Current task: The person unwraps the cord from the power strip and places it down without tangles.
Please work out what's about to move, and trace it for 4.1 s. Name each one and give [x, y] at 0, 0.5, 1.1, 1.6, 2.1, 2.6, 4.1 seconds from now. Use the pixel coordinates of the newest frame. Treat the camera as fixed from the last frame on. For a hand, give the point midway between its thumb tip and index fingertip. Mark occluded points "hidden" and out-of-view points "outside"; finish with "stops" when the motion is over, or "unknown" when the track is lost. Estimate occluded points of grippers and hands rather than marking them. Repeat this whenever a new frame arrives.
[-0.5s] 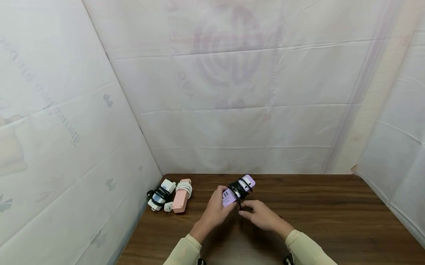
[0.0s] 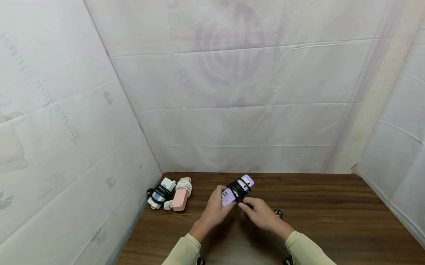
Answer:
right hand: [235, 210] [236, 206] [241, 203] [243, 200] [247, 195] [256, 188] [260, 198]

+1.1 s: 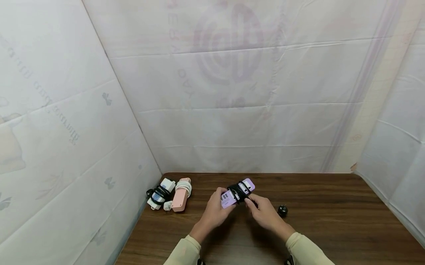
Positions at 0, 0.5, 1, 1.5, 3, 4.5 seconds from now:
right hand: [241, 204] [243, 201] [247, 196] [256, 190] [259, 200] [254, 214]

